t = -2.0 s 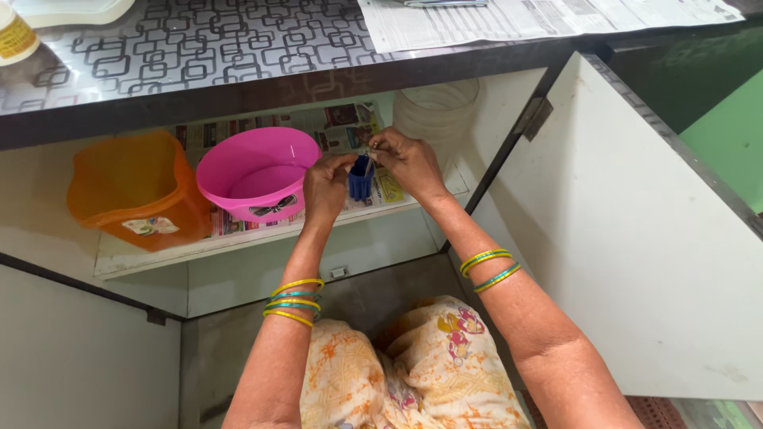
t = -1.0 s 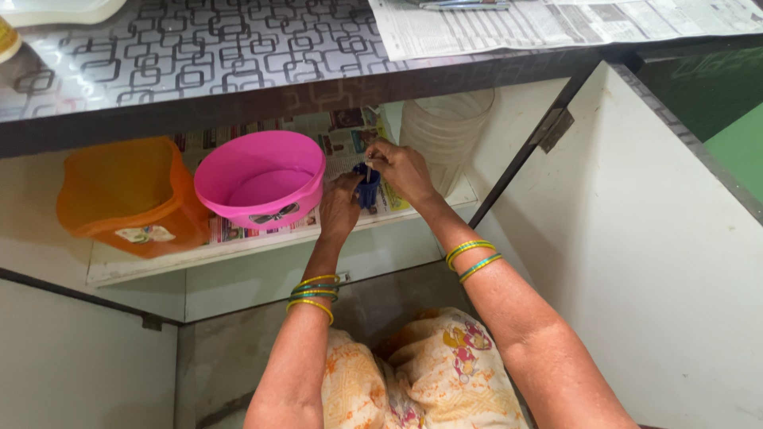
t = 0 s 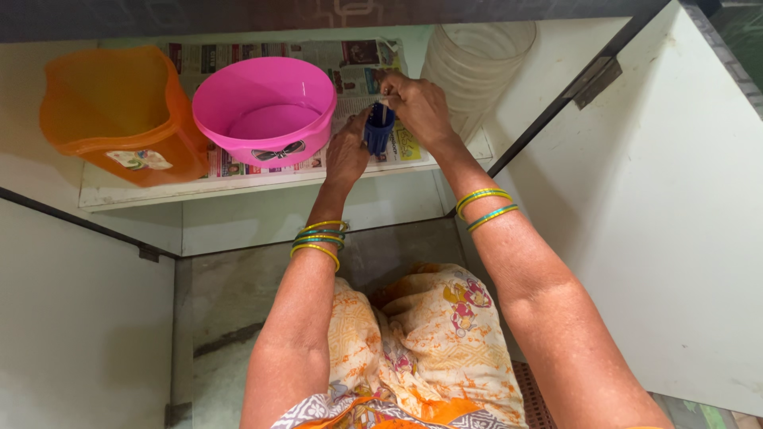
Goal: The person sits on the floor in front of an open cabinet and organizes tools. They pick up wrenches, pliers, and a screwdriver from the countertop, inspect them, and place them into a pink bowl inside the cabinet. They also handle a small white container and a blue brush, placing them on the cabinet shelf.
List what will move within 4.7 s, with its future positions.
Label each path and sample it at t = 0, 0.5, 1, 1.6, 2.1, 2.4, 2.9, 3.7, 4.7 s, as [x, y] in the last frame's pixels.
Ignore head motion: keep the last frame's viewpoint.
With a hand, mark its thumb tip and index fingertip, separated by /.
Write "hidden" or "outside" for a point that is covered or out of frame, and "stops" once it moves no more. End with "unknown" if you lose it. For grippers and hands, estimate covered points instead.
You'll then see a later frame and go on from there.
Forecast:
left hand: [357, 144]/[366, 106] [361, 144]/[370, 110] [366, 143]/[374, 110] [383, 157]/[380, 123] [383, 167]/[386, 148] [376, 182]/[386, 154] [383, 197]/[411, 154] [488, 47]/outside outside
right hand: [388, 99]/[387, 91] [385, 121]/[386, 114] [394, 124]/[388, 119] [406, 141]/[396, 136] [446, 165]/[416, 154] [474, 179]/[435, 159] [535, 197]/[481, 161] [635, 50]/outside outside

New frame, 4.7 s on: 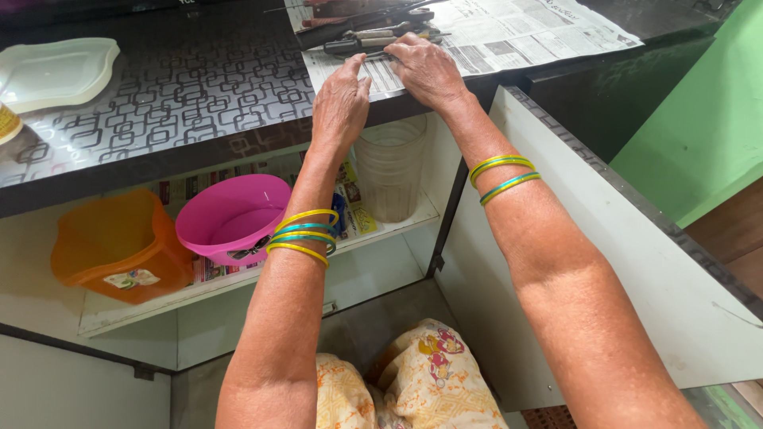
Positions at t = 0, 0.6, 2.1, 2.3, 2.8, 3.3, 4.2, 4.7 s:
thin metal screwdriver bit: [376, 55] [377, 71] [352, 179] [334, 191] [325, 195] [324, 190] [325, 193] [328, 201]
left hand: [368, 78]/[360, 54] [365, 79]/[359, 53] [344, 187]/[348, 179] [340, 199]/[338, 194] [326, 198]/[324, 194] [324, 193]/[324, 190] [327, 195]/[327, 193] [330, 202]/[330, 202]
right hand: [393, 63]/[389, 50] [396, 63]/[397, 65] [354, 166]/[352, 157] [337, 189]/[337, 181] [327, 196]/[324, 188] [325, 188]/[323, 182] [327, 190]/[325, 186] [329, 198]/[328, 195]

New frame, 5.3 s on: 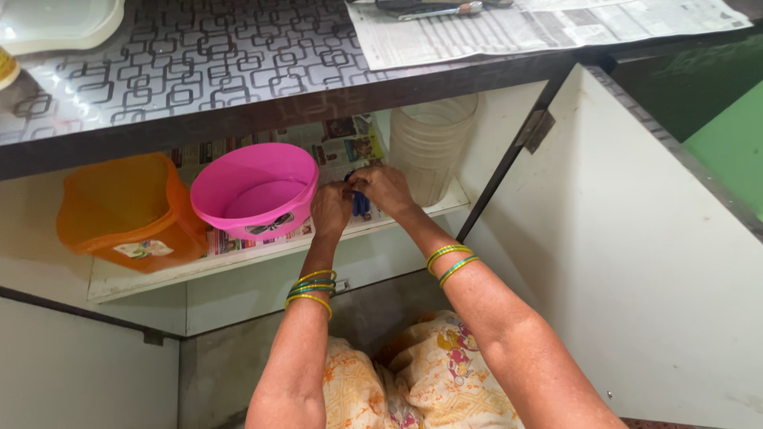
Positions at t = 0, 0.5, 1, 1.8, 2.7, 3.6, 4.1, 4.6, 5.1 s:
white-shafted tester screwdriver bit: [439, 12] [439, 12] [439, 12] [439, 12] [439, 12] [442, 20] [432, 18] [434, 21] [458, 99]
left hand: [346, 191]/[350, 187] [352, 207]/[354, 194] [377, 240]/[383, 225] [416, 294]/[430, 245] [438, 116]/[466, 60] [428, 23]/[428, 6] [399, 28]/[400, 10] [381, 63]/[384, 43] [372, 167]/[371, 144]
right hand: [355, 183]/[352, 180] [364, 198]/[358, 190] [427, 233]/[402, 225] [551, 279]/[479, 244] [620, 106]/[525, 54] [463, 28]/[455, 13] [460, 17]/[468, 4] [466, 27]/[468, 15] [493, 99]/[496, 84]

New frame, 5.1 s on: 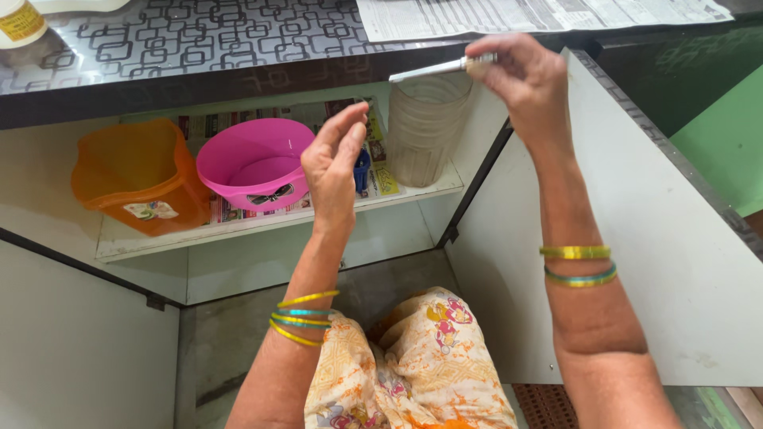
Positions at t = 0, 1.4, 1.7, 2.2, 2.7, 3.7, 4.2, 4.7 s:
white-shafted tester screwdriver bit: [441, 68] [367, 142] [371, 147] [373, 147] [371, 154] hidden hidden hidden
left hand: [360, 130]/[360, 109] [342, 173]/[346, 161] [343, 175]/[346, 163] [341, 182]/[346, 167] [348, 182]/[349, 169] [335, 194]/[337, 176] [324, 194]/[332, 180] [279, 221]/[298, 192]
right hand: [472, 67]/[475, 53] [370, 136]/[362, 132] [374, 145]/[371, 139] [375, 146]/[373, 143] [373, 157]/[373, 153] [379, 170]/[376, 162] [397, 174]/[362, 170] [415, 206]/[359, 183]

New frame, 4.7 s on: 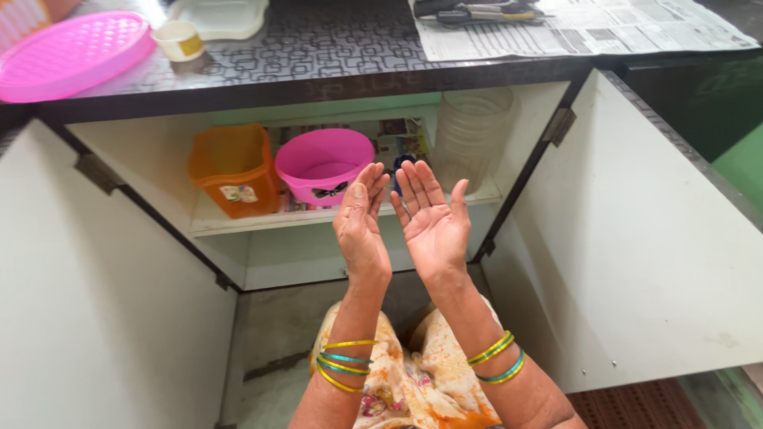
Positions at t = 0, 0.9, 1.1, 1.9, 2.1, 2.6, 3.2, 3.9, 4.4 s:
white cap with yellow label: [180, 42] [180, 42] [180, 42] [191, 41] [222, 39] [335, 136] [436, 160] [466, 183] [479, 185]
left hand: [357, 186]/[370, 167] [268, 77]/[261, 54] [224, 60]/[212, 34] [191, 56]/[192, 55] [218, 53]/[220, 54] [321, 159]/[328, 151] [398, 188]/[396, 177] [415, 190]/[390, 168] [417, 184]/[398, 166]
right hand: [467, 181]/[419, 163] [312, 47]/[280, 47] [300, 31]/[275, 32] [317, 57]/[292, 58] [311, 67]/[294, 57] [339, 170]/[342, 108] [450, 166]/[437, 142] [481, 183]/[461, 175] [493, 189]/[476, 177]

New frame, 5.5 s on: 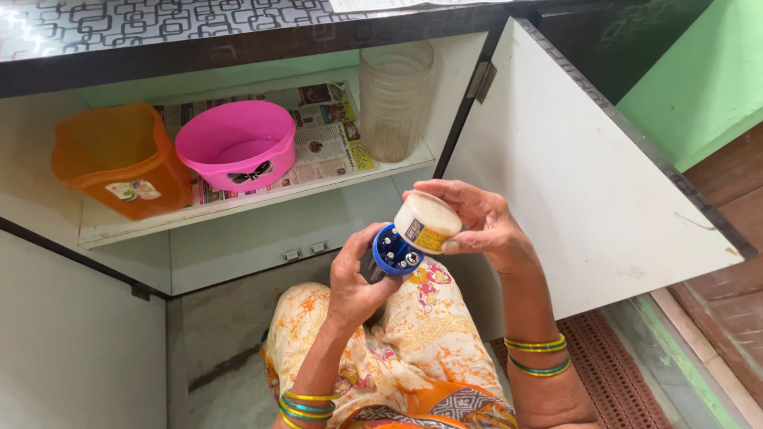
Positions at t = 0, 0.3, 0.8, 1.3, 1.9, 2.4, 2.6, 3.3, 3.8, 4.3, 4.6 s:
blue ribbed screwdriver bit holder: [392, 254] [400, 269] [393, 278] [380, 282] [368, 277] [369, 287] [368, 285] [370, 295] [370, 295] [391, 344] [388, 350]
white cap with yellow label: [427, 222] [431, 243] [426, 255] [415, 259] [403, 244] [403, 261] [402, 257] [401, 261] [401, 259] [393, 260] [395, 262]
left hand: [405, 271]/[386, 227] [414, 281]/[397, 234] [417, 285]/[400, 239] [407, 285]/[392, 236] [402, 277]/[380, 232] [404, 288]/[385, 240] [404, 283]/[382, 236] [398, 297]/[386, 244] [396, 292]/[381, 242] [376, 316]/[407, 267] [369, 312]/[410, 264]
right hand: [454, 245]/[422, 187] [456, 277]/[424, 209] [453, 290]/[416, 221] [438, 289]/[390, 231] [390, 276]/[392, 204] [433, 284]/[363, 265] [407, 304]/[365, 221] [433, 291]/[363, 266] [415, 314]/[370, 221] [466, 292]/[354, 238] [435, 296]/[371, 253]

